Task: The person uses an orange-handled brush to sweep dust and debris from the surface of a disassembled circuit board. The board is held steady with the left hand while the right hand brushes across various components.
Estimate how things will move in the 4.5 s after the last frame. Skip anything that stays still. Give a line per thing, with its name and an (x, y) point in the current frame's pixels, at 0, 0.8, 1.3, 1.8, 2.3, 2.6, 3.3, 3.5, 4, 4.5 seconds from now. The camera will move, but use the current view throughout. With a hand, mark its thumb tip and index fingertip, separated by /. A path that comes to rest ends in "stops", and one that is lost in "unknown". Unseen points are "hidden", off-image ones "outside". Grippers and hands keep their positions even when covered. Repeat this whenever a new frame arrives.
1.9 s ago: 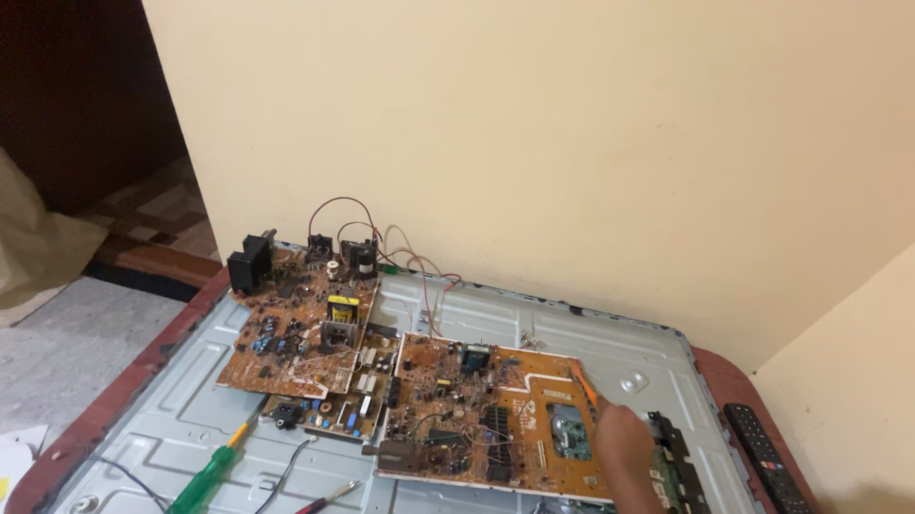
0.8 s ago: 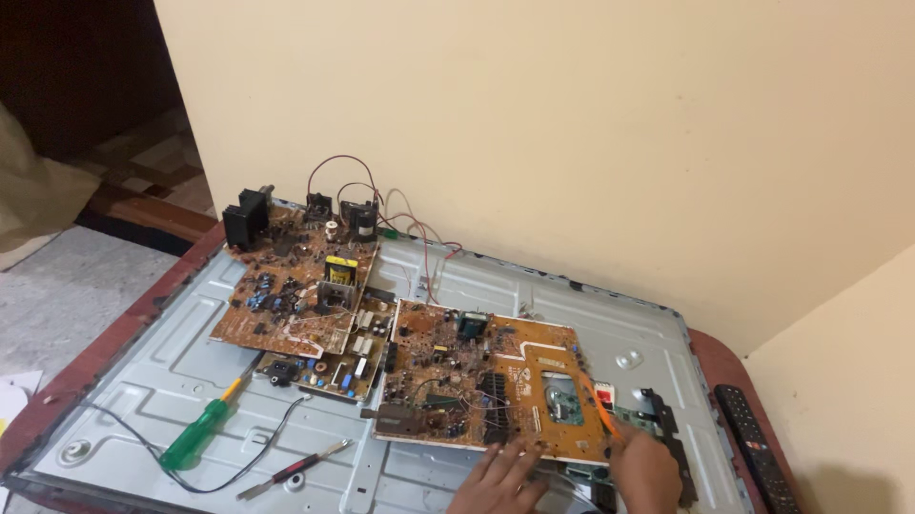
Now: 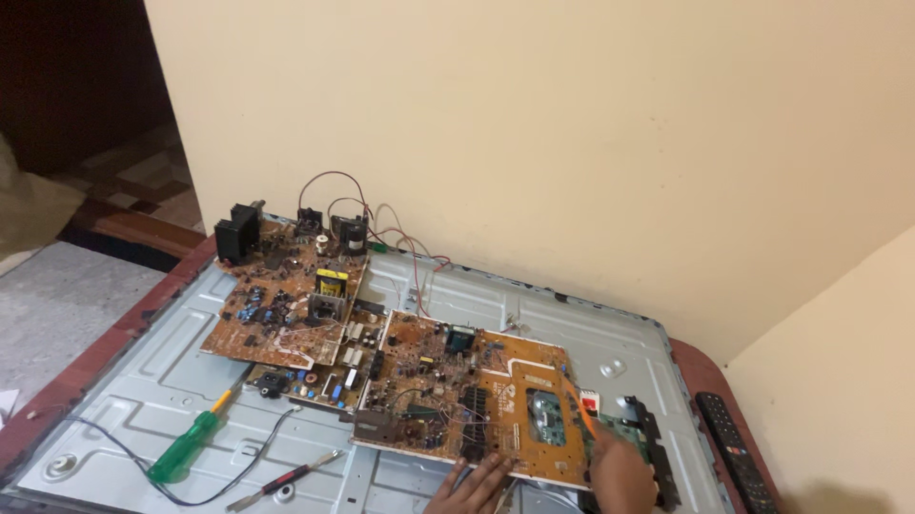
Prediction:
orange-handled brush: (585, 415) (580, 396) (590, 415) (585, 430) (566, 384) (561, 372) (526, 392) (533, 402) (532, 401) (540, 416)
right hand: (603, 449)/(597, 423) (602, 425)/(594, 404) (606, 443)/(600, 421) (603, 464)/(601, 437) (572, 407)/(564, 397) (573, 393)/(569, 375) (540, 407)/(539, 400) (547, 425)/(544, 409) (543, 429)/(538, 410) (559, 449)/(552, 429)

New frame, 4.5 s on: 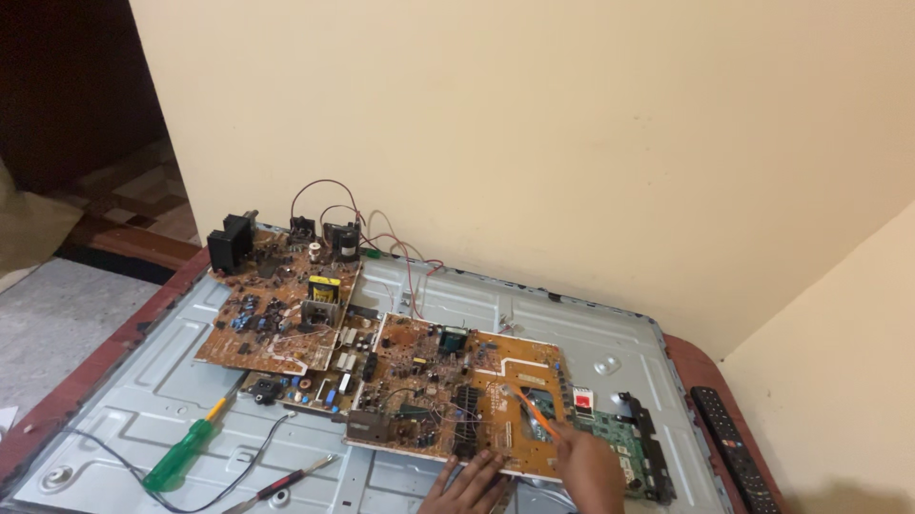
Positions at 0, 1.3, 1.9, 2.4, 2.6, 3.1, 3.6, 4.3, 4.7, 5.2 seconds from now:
orange-handled brush: (536, 414) (520, 436) (510, 449) (514, 459) (547, 481) (585, 487) (523, 463) (520, 452) (526, 446) (530, 452)
left hand: (497, 509)/(503, 480) (498, 513)/(501, 488) outside/(505, 467) outside/(499, 463) outside/(500, 464) outside/(500, 465) outside/(499, 464) outside/(501, 464) outside/(501, 464) (493, 507)/(502, 468)
right hand: (556, 447)/(548, 427) (540, 474)/(536, 449) (530, 486)/(528, 460) (536, 494)/(532, 471) (567, 508)/(559, 486) (600, 511)/(589, 495) (548, 497)/(544, 472) (541, 493)/(538, 467) (544, 486)/(543, 459) (547, 488)/(547, 461)

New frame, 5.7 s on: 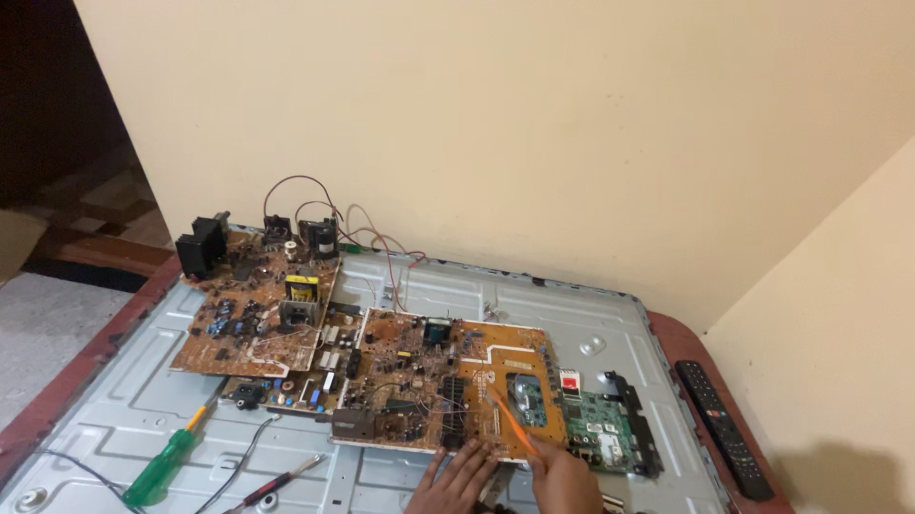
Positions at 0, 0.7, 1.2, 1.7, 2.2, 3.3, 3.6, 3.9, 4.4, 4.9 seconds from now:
orange-handled brush: (516, 427) (514, 430) (498, 416) (504, 420) (505, 427) (495, 432) stops
left hand: (490, 499)/(490, 454) (481, 487)/(490, 453) stops
right hand: (537, 467)/(536, 443) (532, 467)/(530, 442) (516, 452)/(514, 428) (525, 456)/(521, 432) (525, 462)/(524, 439) (519, 467)/(519, 445) unknown

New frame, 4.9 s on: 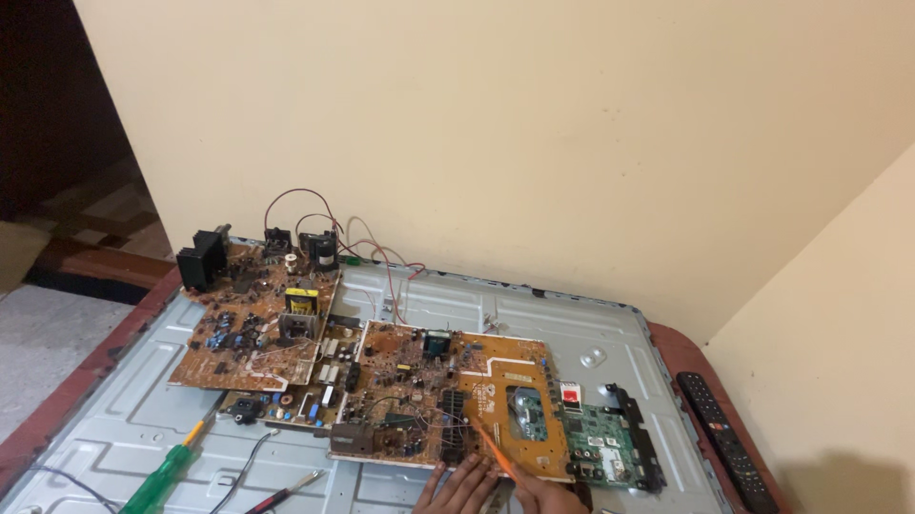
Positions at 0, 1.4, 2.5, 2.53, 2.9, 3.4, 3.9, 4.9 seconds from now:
orange-handled brush: (499, 455) (516, 448) (511, 462) (505, 456) (512, 485) (557, 479) (489, 419) (499, 410)
right hand: (520, 489)/(511, 463) (535, 492)/(535, 466) (533, 500)/(529, 476) (530, 498)/(526, 473) (530, 510)/(522, 487) (569, 504)/(563, 479) (506, 457)/(502, 435) (518, 440)/(512, 419)

